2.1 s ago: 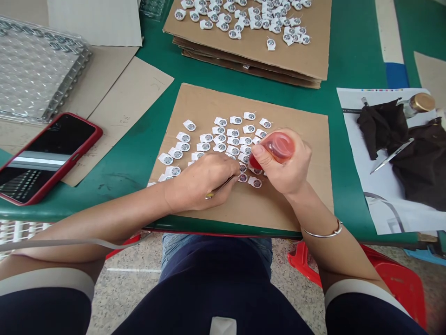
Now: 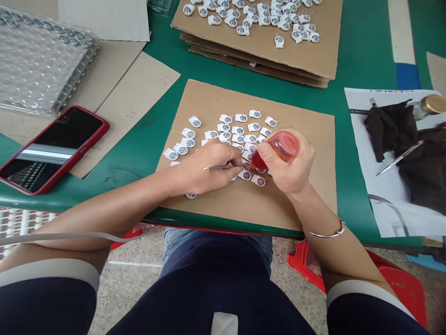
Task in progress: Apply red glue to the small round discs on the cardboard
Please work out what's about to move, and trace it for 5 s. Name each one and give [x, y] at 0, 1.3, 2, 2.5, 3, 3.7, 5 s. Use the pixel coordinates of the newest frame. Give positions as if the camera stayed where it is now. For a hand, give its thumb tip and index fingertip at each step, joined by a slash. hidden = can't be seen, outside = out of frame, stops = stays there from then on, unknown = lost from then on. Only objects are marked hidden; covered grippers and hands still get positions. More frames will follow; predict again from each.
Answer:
red glue squeeze bottle: [277, 149] [342, 115] [315, 123] [301, 128] [283, 135] [282, 134] [285, 133]
thin metal tool with yellow end: [222, 167] [222, 147] [228, 163] [234, 175] [240, 203] [239, 203] [237, 200]
left hand: [237, 168]/[239, 174] [241, 156]/[244, 158] [243, 160]/[247, 164] [244, 166]/[247, 171] [249, 177]/[244, 183] [249, 176]/[244, 184] [245, 175]/[244, 181]
right hand: [257, 147]/[267, 144] [361, 86]/[331, 113] unknown

